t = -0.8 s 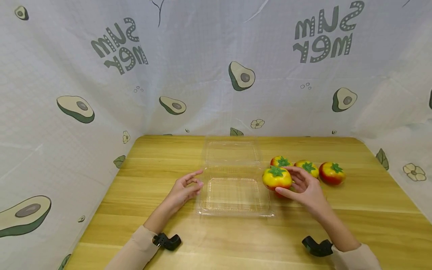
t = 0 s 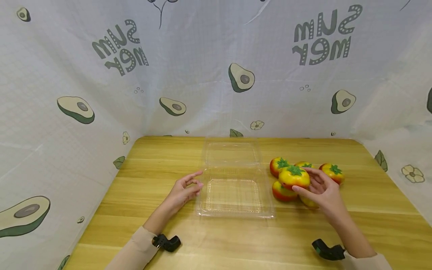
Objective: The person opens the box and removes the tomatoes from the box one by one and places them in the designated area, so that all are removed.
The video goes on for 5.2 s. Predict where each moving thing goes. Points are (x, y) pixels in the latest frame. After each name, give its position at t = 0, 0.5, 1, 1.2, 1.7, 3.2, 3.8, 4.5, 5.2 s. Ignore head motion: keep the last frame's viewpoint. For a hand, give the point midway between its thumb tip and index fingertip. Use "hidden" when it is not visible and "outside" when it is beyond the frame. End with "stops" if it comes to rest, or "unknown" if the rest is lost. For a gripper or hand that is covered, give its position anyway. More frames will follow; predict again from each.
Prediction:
yellow-red toy tomato: (294, 178) (304, 178) (318, 179) (321, 179) (330, 181) (343, 190) (341, 193) (339, 195) (337, 195)
right hand: (308, 179) (318, 180) (333, 179) (337, 181) (347, 183) (359, 192) (357, 195) (354, 197) (352, 197)

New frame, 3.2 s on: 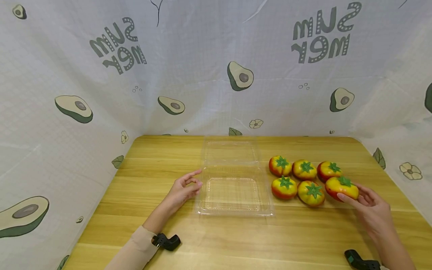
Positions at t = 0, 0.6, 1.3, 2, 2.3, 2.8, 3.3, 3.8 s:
right hand: (358, 190) (356, 192) stops

